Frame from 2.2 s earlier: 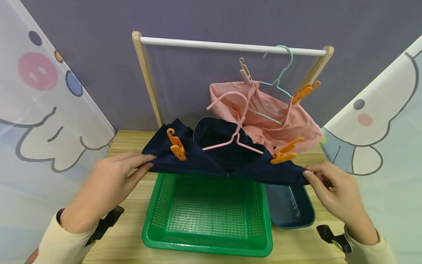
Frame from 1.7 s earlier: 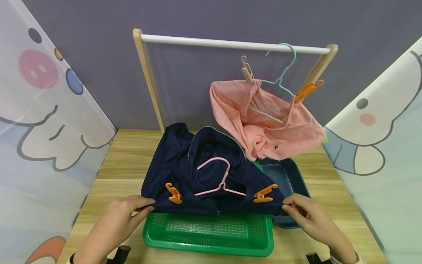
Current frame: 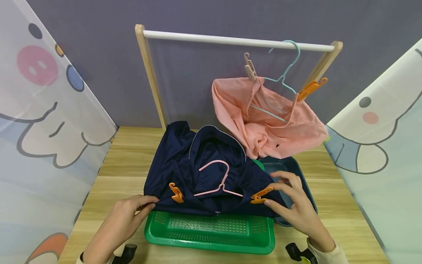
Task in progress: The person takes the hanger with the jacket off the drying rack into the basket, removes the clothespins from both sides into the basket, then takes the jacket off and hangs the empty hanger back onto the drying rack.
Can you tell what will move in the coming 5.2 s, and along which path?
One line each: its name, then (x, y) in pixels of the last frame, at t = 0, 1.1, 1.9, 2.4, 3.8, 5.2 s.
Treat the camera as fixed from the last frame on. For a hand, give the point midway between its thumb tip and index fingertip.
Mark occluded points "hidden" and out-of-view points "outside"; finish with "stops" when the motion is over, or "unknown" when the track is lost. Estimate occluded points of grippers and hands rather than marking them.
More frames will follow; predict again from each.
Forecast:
pink hanger: (222, 188) (221, 179) stops
orange clothespin: (261, 196) (290, 173) (273, 187) stops
orange clothespin: (176, 193) (176, 193) (176, 193) (176, 193) (173, 184) (284, 169)
right hand: (267, 200) (298, 180) (285, 172) (244, 175) (171, 187) (288, 173)

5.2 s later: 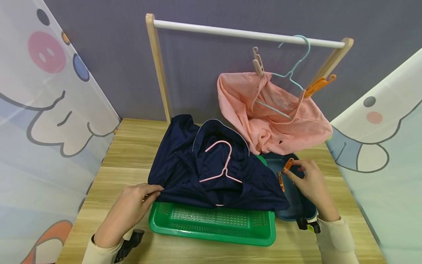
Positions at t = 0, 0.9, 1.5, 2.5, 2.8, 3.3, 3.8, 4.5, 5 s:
navy blue jacket: (212, 171) (212, 172) (214, 171) (209, 169) (207, 168) (207, 169) (207, 167) (208, 168) (207, 162)
pink hanger: (225, 173) (225, 173) (226, 172) (213, 170) (205, 168) (191, 159) (190, 155) (207, 159) (239, 167)
orange clothespin: (288, 166) (276, 171) stops
left hand: (157, 195) (157, 196) (174, 196) (185, 178) (179, 177) (166, 173) (166, 169) (183, 173) (211, 179)
right hand: (291, 170) (267, 193) (263, 196) (257, 196) (265, 196) (276, 202) (268, 206) (243, 203) (248, 172)

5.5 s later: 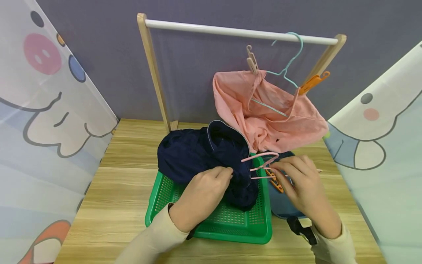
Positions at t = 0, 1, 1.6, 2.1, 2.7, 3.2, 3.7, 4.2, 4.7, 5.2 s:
navy blue jacket: (208, 161) (207, 170) stops
pink hanger: (267, 167) (296, 149) (255, 69) (229, 58) (223, 67) (217, 68) stops
left hand: (232, 178) (176, 175) (153, 187) (153, 189) stops
right hand: (274, 171) (315, 153) (266, 74) (241, 63) (233, 73) (246, 93) (258, 153) (244, 157) (244, 156) (241, 187)

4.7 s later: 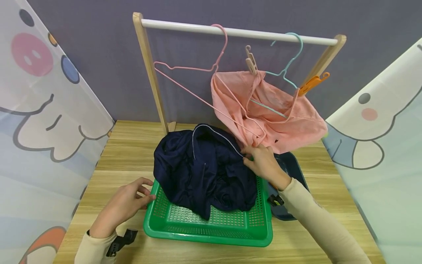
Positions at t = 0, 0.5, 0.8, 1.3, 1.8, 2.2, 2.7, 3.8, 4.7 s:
navy blue jacket: (206, 171) (206, 173) (206, 176) (206, 178) (205, 176) (205, 177) (205, 177) (201, 181) (200, 181)
right hand: (243, 158) (241, 190) (243, 210) (241, 170) (238, 156) (235, 153) (239, 175) (176, 136) (178, 148)

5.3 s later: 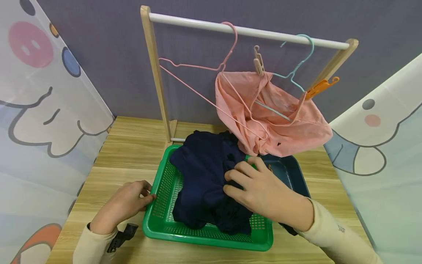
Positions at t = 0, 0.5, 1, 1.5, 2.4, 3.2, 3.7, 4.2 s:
right hand: (227, 192) (232, 213) (226, 206) (222, 146) (218, 158) (220, 207) (215, 208) (217, 199)

